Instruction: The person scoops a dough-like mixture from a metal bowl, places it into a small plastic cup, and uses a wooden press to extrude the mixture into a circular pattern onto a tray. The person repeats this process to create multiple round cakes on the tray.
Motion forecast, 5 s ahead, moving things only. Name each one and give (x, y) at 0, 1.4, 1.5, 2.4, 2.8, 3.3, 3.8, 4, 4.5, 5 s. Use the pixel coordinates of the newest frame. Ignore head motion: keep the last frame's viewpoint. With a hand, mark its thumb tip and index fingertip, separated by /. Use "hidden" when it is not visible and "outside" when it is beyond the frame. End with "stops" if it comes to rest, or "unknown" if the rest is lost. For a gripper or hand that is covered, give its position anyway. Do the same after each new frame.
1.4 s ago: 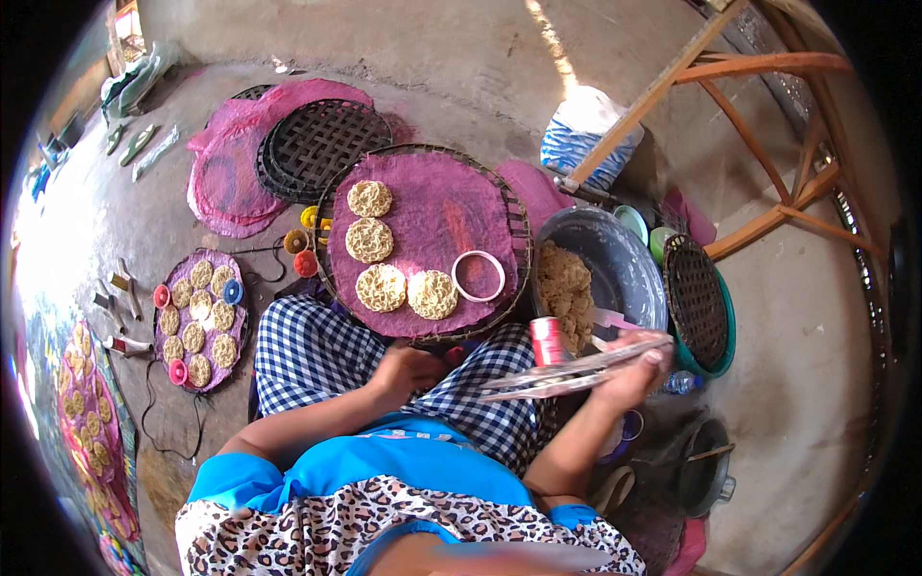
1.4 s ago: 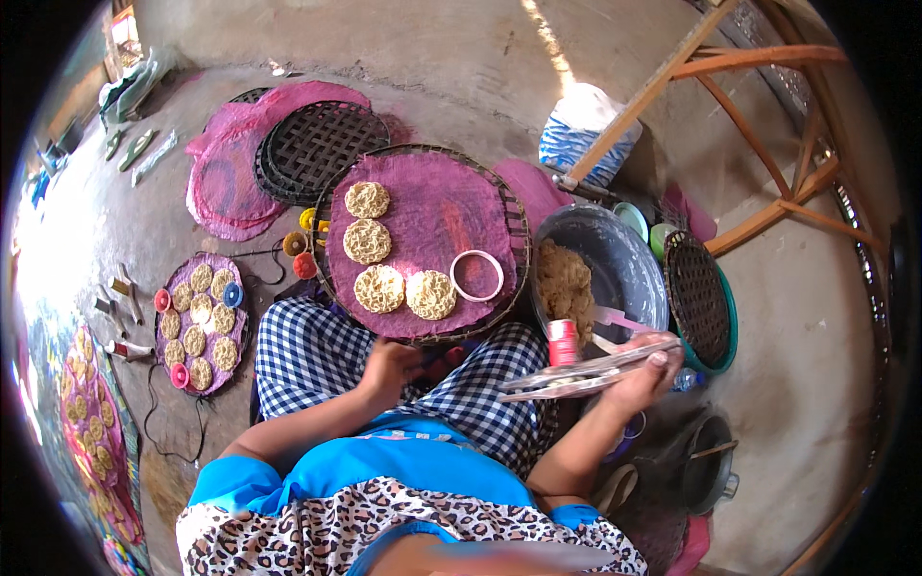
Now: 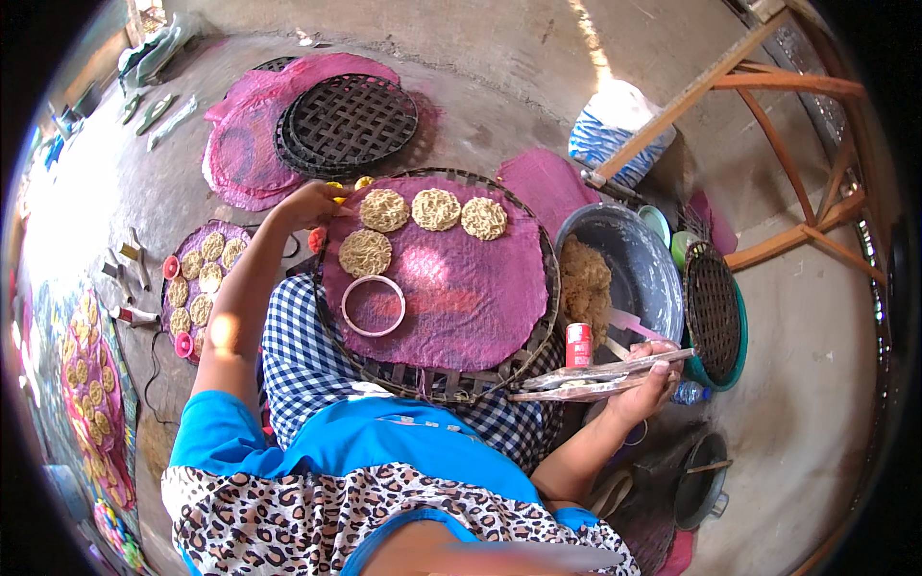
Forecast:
wooden press with red can barrel: (581, 363) (568, 368) (574, 388) (459, 262) (473, 252) (493, 179) (512, 186) (491, 176) (481, 191) (502, 307)
wooden plunger with crossbar handle: (591, 389) (581, 397) (593, 417) (495, 236) (521, 256) (515, 287) (510, 308) (518, 296) (559, 278) (602, 280)
round woven tray with pink cloth: (438, 284) (457, 272) stops
left hand: (348, 213)/(357, 193) (314, 261)/(363, 271) (292, 245)/(312, 243) (485, 268)/(499, 235) (477, 242)/(487, 222) (519, 182)/(537, 167) (541, 205)/(542, 193) (531, 184)/(533, 170) (523, 205)/(539, 189) (564, 297)/(571, 282)
right hand: (664, 364)/(657, 347) (662, 389)/(653, 358) (695, 421)/(673, 370) (495, 309)/(526, 282) (522, 313)/(517, 313) (523, 304)/(495, 342) (522, 313)/(526, 284) (533, 307)/(535, 283) (535, 303)/(550, 281) (508, 279)/(519, 251)

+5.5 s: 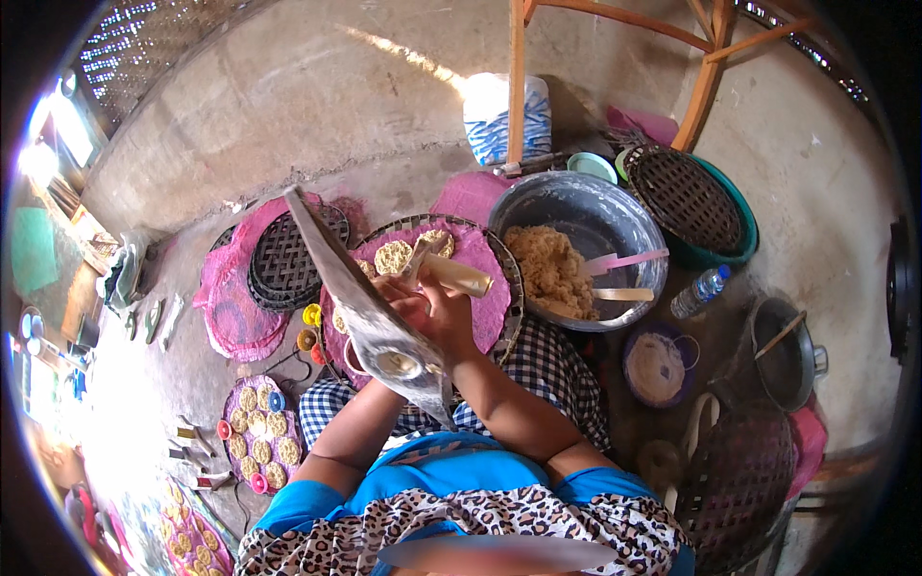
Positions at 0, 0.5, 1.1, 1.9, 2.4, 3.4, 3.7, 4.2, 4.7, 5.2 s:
wooden press with red can barrel: (389, 346) (270, 292) (276, 289) (426, 255) (443, 262) (433, 246) (349, 218) (382, 279) (406, 316) (396, 319)
wooden plunger with crossbar handle: (447, 271) (383, 251) (375, 288) (461, 329) (472, 329) (458, 321) (425, 328) (491, 296) (407, 306) (426, 329)
left hand: (427, 298)/(417, 297) (292, 255)/(281, 249) (303, 268)/(293, 257) (416, 219)/(438, 202) (461, 235)/(453, 218) (448, 223)/(448, 210) (388, 237)/(409, 217) (396, 293)/(386, 259) (398, 328)/(395, 311) (398, 330)/(363, 310)
right hand: (423, 273)/(417, 274) (450, 297)/(457, 289) (494, 252)/(485, 254) (425, 360)/(426, 233) (437, 374)/(451, 250) (491, 336)/(499, 253) (483, 272)/(457, 262) (513, 243)/(473, 250) (407, 307)/(408, 266) (408, 214)/(401, 196)

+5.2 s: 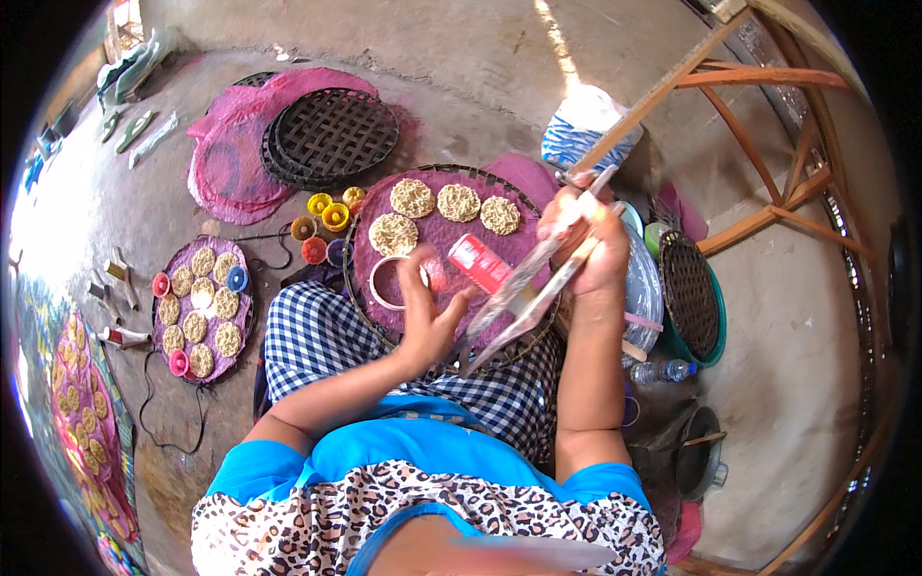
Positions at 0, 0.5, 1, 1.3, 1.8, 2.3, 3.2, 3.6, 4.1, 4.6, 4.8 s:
wooden press with red can barrel: (504, 284) (441, 288) (427, 289) (419, 272) (397, 267) (429, 263) (468, 249) (510, 279) (518, 225) (575, 226) (595, 233)
wooden plunger with crossbar handle: (533, 310) (463, 278) (452, 276) (439, 261) (419, 245) (459, 245) (502, 236) (514, 278) (609, 310) (589, 310) (609, 315)
left hand: (464, 284)/(436, 244) (471, 313)/(475, 345) (458, 306)/(456, 330) (442, 290)/(453, 321) (440, 295)/(432, 335) (454, 296)/(454, 351) (490, 254)/(475, 225) (506, 286)/(518, 258) (537, 236)/(535, 212) (586, 266)/(599, 243) (588, 272)/(612, 242)
right hand: (587, 205)/(579, 181) (428, 194)/(435, 200) (400, 206)/(411, 210) (384, 182)/(401, 188) (418, 248)/(406, 244) (487, 252)/(484, 234) (511, 313)/(527, 275) (526, 327)/(527, 317) (625, 340)/(589, 335) (581, 340)/(579, 336) (539, 352)/(547, 340)

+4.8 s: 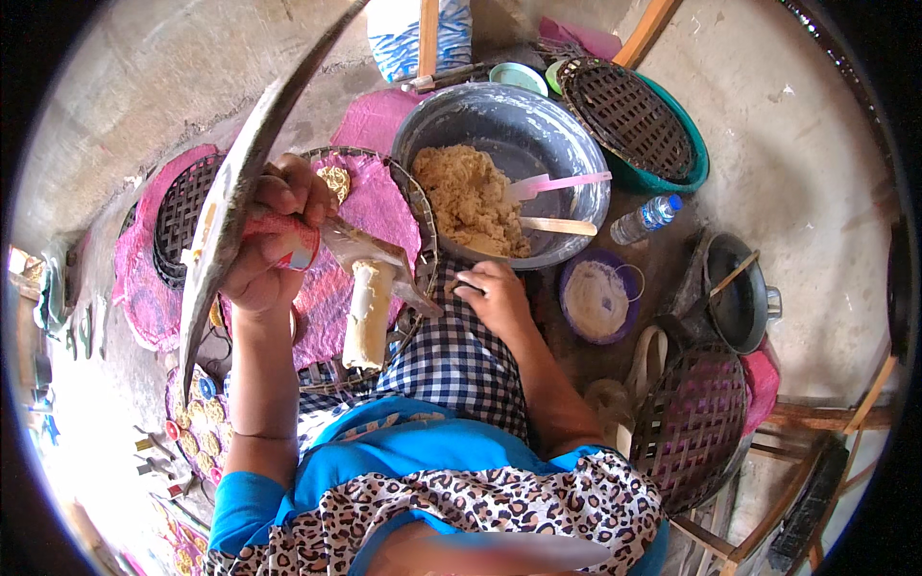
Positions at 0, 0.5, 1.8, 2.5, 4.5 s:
wooden press with red can barrel: (242, 223) (119, 314) (184, 295) (141, 324) (147, 393)
wooden plunger with crossbar handle: (369, 285) (260, 293) (299, 284) (269, 307) (198, 394)
wooden spatula: (555, 225) (555, 225) (555, 225) (555, 225) (518, 172)
left hand: (283, 266)/(288, 200) (162, 317)/(141, 289) (236, 293)/(219, 258) (196, 351)/(182, 330) (156, 381)/(139, 369)
right hand: (462, 292)/(462, 275) (386, 320)/(381, 303) (601, 264)/(552, 256) (626, 277)/(562, 263) (494, 175)/(495, 174)

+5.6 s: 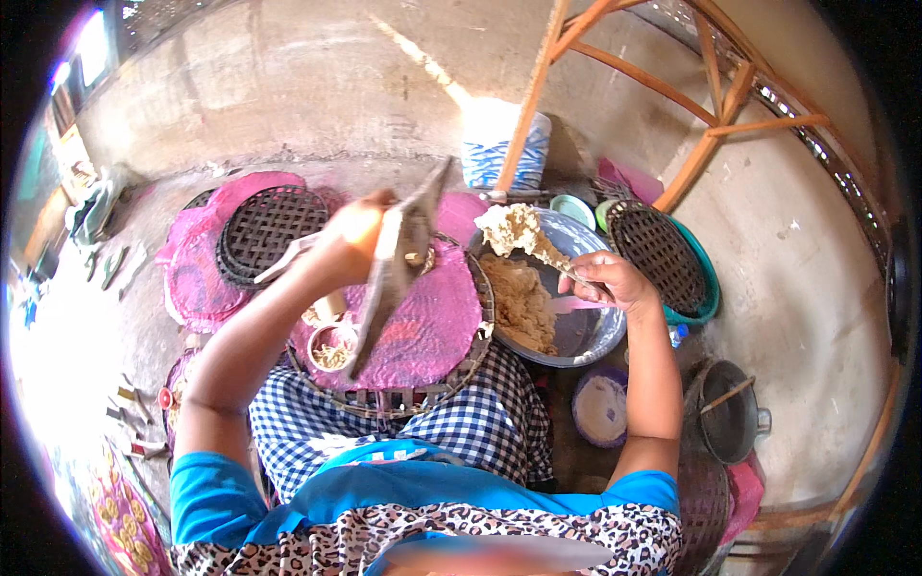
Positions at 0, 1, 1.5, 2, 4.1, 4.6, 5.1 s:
wooden press with red can barrel: (401, 259) (382, 249) (393, 221) (387, 217) (256, 359) (273, 365) (283, 355)
wooden plunger with crossbar handle: (317, 281) (331, 309) (353, 298) (349, 292) (278, 420) (287, 431) (280, 422)
wooden spatula: (555, 261) (502, 255) (465, 234) (463, 235) (563, 332) stops
left hand: (397, 251)/(399, 230) (392, 254)/(393, 222) (406, 222)/(393, 193) (405, 211)/(409, 187) (281, 352)/(279, 320) (292, 347)/(295, 314) (301, 358)/(282, 314)
right hand: (575, 267)/(565, 288) (486, 262)/(484, 244) (473, 249)/(481, 239) (468, 251)/(472, 241) (388, 349)/(388, 341) (286, 403)/(283, 346) (309, 398)/(293, 336)

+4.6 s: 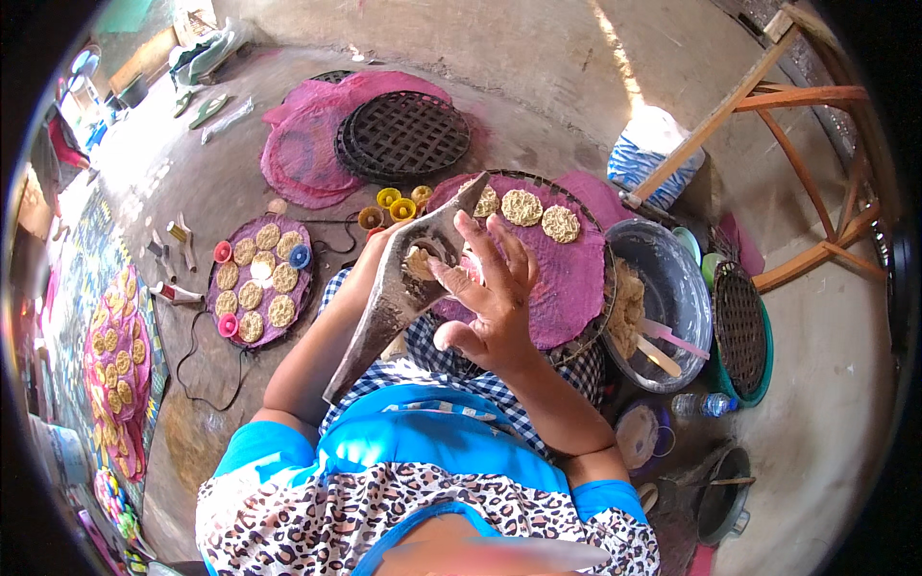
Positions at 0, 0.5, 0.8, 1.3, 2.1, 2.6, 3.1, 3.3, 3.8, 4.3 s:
wooden press with red can barrel: (409, 271) (416, 264) (431, 256) (448, 262) (453, 199) (445, 216) (485, 254) (496, 265) (525, 264) (469, 264)
wooden plunger with crossbar handle: (393, 346) (378, 330) (393, 332) (403, 335) (517, 321) (527, 267) (520, 284) (524, 301) (587, 287) (509, 251)
left hand: (446, 262)/(456, 228) (437, 274)/(434, 222) (434, 260)/(429, 220) (452, 264)/(447, 225) (508, 204)/(512, 183) (449, 240)/(446, 203) (468, 265)/(475, 245) (481, 272)/(490, 257) (519, 298)/(582, 364) (482, 285)/(528, 323)
right hand: (442, 325)/(444, 258) (465, 327)/(452, 251) (490, 313)/(464, 238) (456, 326)/(457, 239) (567, 252)/(513, 252) (554, 229)/(531, 224) (520, 272)/(554, 221) (535, 229)/(558, 179) (608, 173)/(561, 151) (483, 157)/(485, 190)

